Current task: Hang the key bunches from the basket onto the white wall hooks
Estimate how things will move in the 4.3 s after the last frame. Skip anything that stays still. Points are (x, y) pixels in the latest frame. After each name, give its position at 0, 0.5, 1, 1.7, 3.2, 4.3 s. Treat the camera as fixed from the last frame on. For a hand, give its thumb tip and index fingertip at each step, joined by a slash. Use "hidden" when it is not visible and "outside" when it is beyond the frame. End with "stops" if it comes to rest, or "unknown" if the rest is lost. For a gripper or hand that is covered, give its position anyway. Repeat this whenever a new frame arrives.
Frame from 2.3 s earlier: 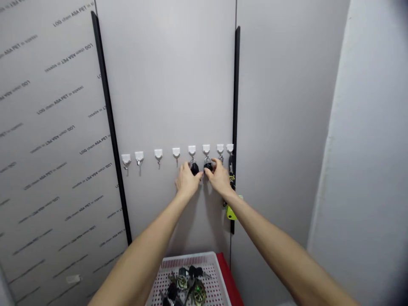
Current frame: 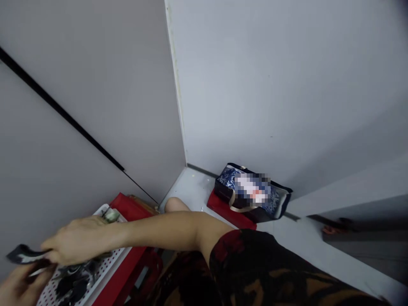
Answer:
key bunch with neon tag and strap: (96, 223) (101, 231) (107, 239) stops
right hand: (52, 263)/(63, 257) (85, 278)/(96, 271) outside outside outside unknown

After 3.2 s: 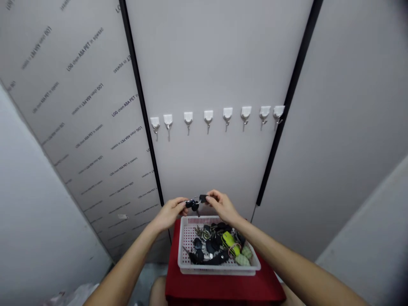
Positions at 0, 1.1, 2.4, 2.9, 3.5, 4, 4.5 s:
key bunch with silver clip: (195, 204) (158, 153) stops
key bunch with round black heads: hidden hidden (193, 230) (191, 221) (176, 165) (174, 146) (171, 143)
left hand: (187, 204)/(192, 204) (154, 138)/(156, 141) (194, 226)/(193, 226) (187, 212)/(184, 212) (172, 157)/(176, 159) (170, 135)/(172, 142) (199, 236)/(201, 232)
right hand: (207, 197)/(206, 198) (157, 142)/(154, 147) (196, 234)/(192, 232) (191, 215)/(192, 219) (173, 152)/(172, 155) (172, 132)/(169, 131) (207, 231)/(204, 231)

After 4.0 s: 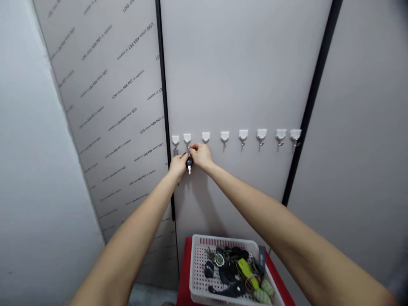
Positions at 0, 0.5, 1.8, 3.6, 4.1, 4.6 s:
key bunch with brass wheel charm: (219, 259) (218, 260) (207, 249) (205, 166) stops
left hand: (190, 152)/(190, 158) (212, 259)/(214, 255) (211, 233)/(211, 235) (205, 157)/(206, 156) (205, 186)/(205, 181) (210, 281)/(210, 274)
right hand: (191, 149)/(188, 148) (221, 254)/(217, 253) (215, 249)/(211, 239) (209, 149)/(208, 150) (216, 172)/(212, 168) (220, 281)/(216, 273)

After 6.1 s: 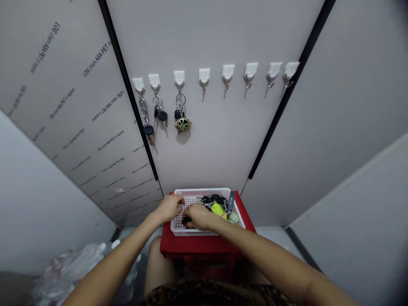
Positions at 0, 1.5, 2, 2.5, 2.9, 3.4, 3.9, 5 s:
small black key bunch: (186, 220) (203, 105) stops
fanned bunch of slim black keys: hidden hidden hidden hidden hidden (203, 207) (203, 207) (205, 191)
compact black key bunch: (202, 212) (202, 212) (202, 212) (197, 205) (207, 183) (230, 93) (226, 105) (226, 105)
left hand: (179, 208)/(184, 206) (202, 176)/(203, 167) (196, 208)/(198, 205) (191, 203)/(194, 201) (207, 179)/(210, 179) (231, 97)/(232, 100) (213, 168)/(213, 165) (204, 185)/(204, 187)
right hand: (188, 225)/(184, 220) (211, 154)/(206, 149) (206, 203)/(203, 202) (199, 203)/(199, 207) (206, 175)/(206, 178) (234, 83)/(230, 86) (233, 148)/(227, 144) (207, 187)/(206, 189)

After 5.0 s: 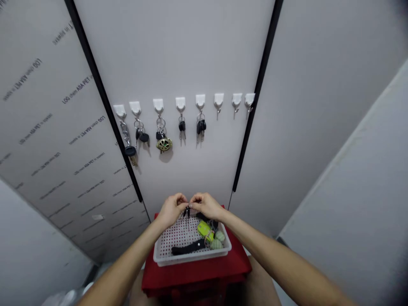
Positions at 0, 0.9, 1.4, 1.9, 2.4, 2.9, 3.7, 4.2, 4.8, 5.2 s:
key bunch with neon tag and strap: (208, 234) (208, 234) (210, 236) (211, 233) (203, 227) (213, 189) (234, 133) stops
fanned bunch of slim black keys: (187, 211) (216, 122) stops
key bunch with large black heads: (206, 217) (206, 217) (206, 217) (206, 217) (206, 217) (206, 217) (206, 217) (201, 215) (209, 230) (219, 212)
left hand: (186, 204)/(187, 206) (218, 138)/(212, 131) (202, 224)/(204, 217) (210, 234)/(211, 226) (203, 217)/(205, 223) (212, 174)/(214, 173) (222, 169)/(221, 163) (193, 215)/(195, 210) (197, 223)/(200, 213) (215, 200)/(219, 203)
right hand: (190, 205)/(189, 208) (223, 110)/(221, 114) (220, 211)/(213, 207) (219, 214)/(216, 216) (209, 217)/(205, 216) (219, 168)/(218, 173) (253, 124)/(249, 118) (205, 216)/(204, 217) (210, 224)/(208, 225) (217, 195)/(212, 187)

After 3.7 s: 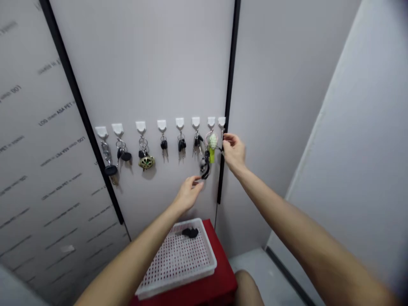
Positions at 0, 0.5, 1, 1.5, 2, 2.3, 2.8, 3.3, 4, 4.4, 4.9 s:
key bunch with large black heads: (190, 233) (185, 230) (193, 245) (200, 225) (212, 203) (208, 210) (233, 188) (231, 137) (220, 139) stops
left hand: (201, 182)/(201, 177) (177, 231)/(179, 226) (181, 239)/(184, 228) (196, 213)/(200, 216) (217, 213)/(217, 210) (213, 202)/(213, 207) (236, 178)/(235, 185) (235, 152)/(232, 139) (186, 173)/(173, 152) (162, 171)/(143, 142) (125, 159)/(110, 149)
right hand: (225, 142)/(222, 137) (189, 231)/(189, 231) (194, 239)/(192, 240) (198, 208)/(194, 200) (212, 189)/(212, 181) (220, 200)/(213, 188) (238, 179)/(234, 182) (231, 127)/(230, 129) (204, 165)/(209, 137) (163, 170)/(175, 134) (139, 160)/(144, 144)

